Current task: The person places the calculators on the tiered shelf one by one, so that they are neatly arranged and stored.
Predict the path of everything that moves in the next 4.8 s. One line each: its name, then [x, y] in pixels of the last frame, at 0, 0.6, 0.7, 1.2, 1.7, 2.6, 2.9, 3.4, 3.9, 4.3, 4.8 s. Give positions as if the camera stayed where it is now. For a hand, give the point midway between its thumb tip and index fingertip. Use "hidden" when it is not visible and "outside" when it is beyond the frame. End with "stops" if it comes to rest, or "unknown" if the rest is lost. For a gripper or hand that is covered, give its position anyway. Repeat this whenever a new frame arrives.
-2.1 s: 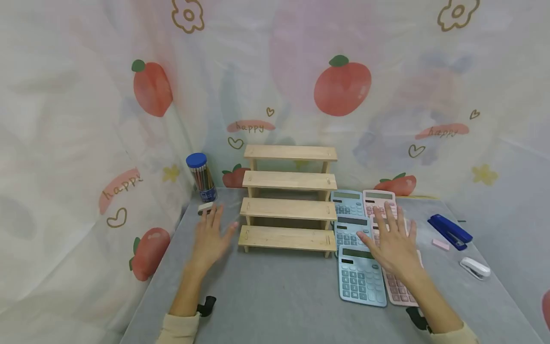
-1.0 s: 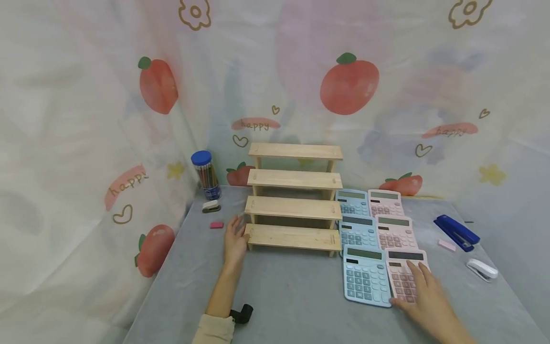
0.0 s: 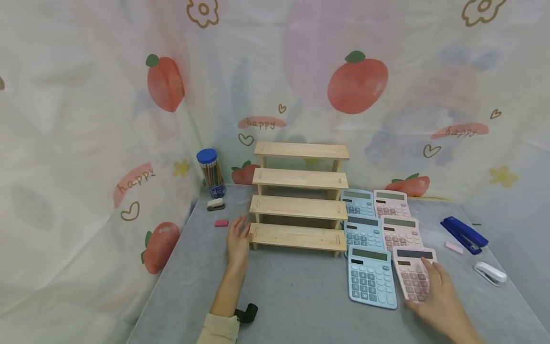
pink calculator: [417, 274] [405, 240] [399, 231] [372, 193] [334, 166] [283, 139] [277, 139] stops
right hand: [418, 281] [405, 247] [400, 240] [372, 201] [333, 173] [276, 147] [270, 143] [273, 143] [308, 167] [340, 202] [362, 252]

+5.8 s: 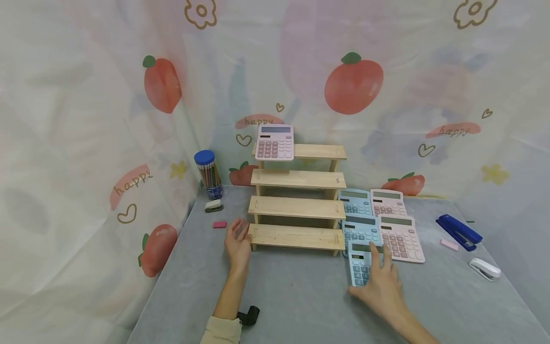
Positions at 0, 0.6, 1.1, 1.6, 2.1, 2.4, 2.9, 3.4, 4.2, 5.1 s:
light blue calculator: [369, 267] [376, 222] [359, 175] [332, 147] [317, 140] [314, 144] stops
right hand: [364, 268] [371, 221] [351, 175] [324, 146] [307, 139] [307, 143] [335, 163] [376, 202] [399, 247] [405, 238]

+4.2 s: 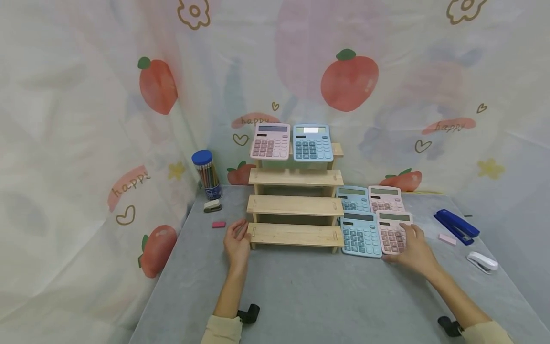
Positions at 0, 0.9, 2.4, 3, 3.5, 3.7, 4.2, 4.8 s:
pink calculator: [397, 233] [401, 230] [351, 189] [326, 187] [305, 184] [295, 183] [280, 179] [273, 177]
right hand: [397, 243] [402, 234] [356, 195] [328, 193] [305, 189] [295, 188] [274, 184] [268, 185]

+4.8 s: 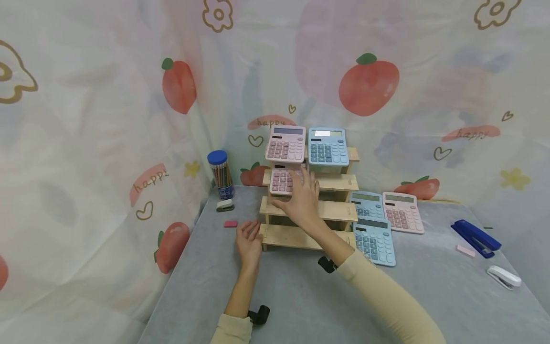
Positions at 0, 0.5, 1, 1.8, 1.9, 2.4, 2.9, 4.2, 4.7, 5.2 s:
light blue calculator: [374, 242] [374, 242] [374, 242] [373, 238] [373, 238] [378, 239] [385, 222] [339, 187] [329, 186] [328, 186]
right hand: [282, 186] [316, 205] [363, 222] [373, 242] [372, 242] [377, 243] [388, 225] [336, 193] [332, 190] [332, 188]

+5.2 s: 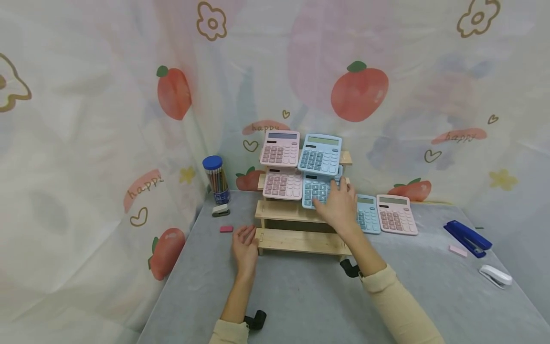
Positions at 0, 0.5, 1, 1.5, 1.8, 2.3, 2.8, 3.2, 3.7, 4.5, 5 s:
right hand: [326, 190] [326, 191] [321, 197] [327, 198] [326, 197] [324, 192] [325, 187] [331, 179] [355, 183] [399, 220] [396, 217]

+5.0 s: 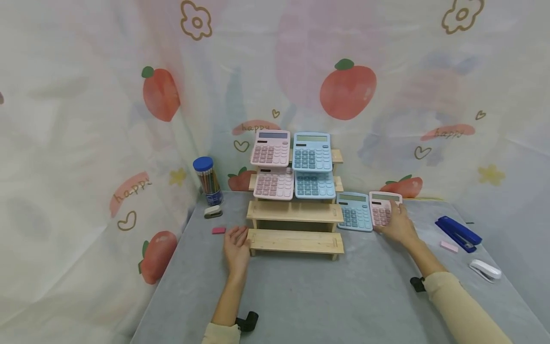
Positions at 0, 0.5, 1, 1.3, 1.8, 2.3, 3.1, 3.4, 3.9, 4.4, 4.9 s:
pink calculator: [387, 210] [386, 210] [389, 210] [387, 209] [379, 223] [327, 229] [290, 220] [284, 216] [277, 213] stops
right hand: [388, 214] [389, 211] [394, 210] [394, 212] [387, 228] [333, 237] [290, 228] [279, 223] [268, 221] [276, 224] [320, 232]

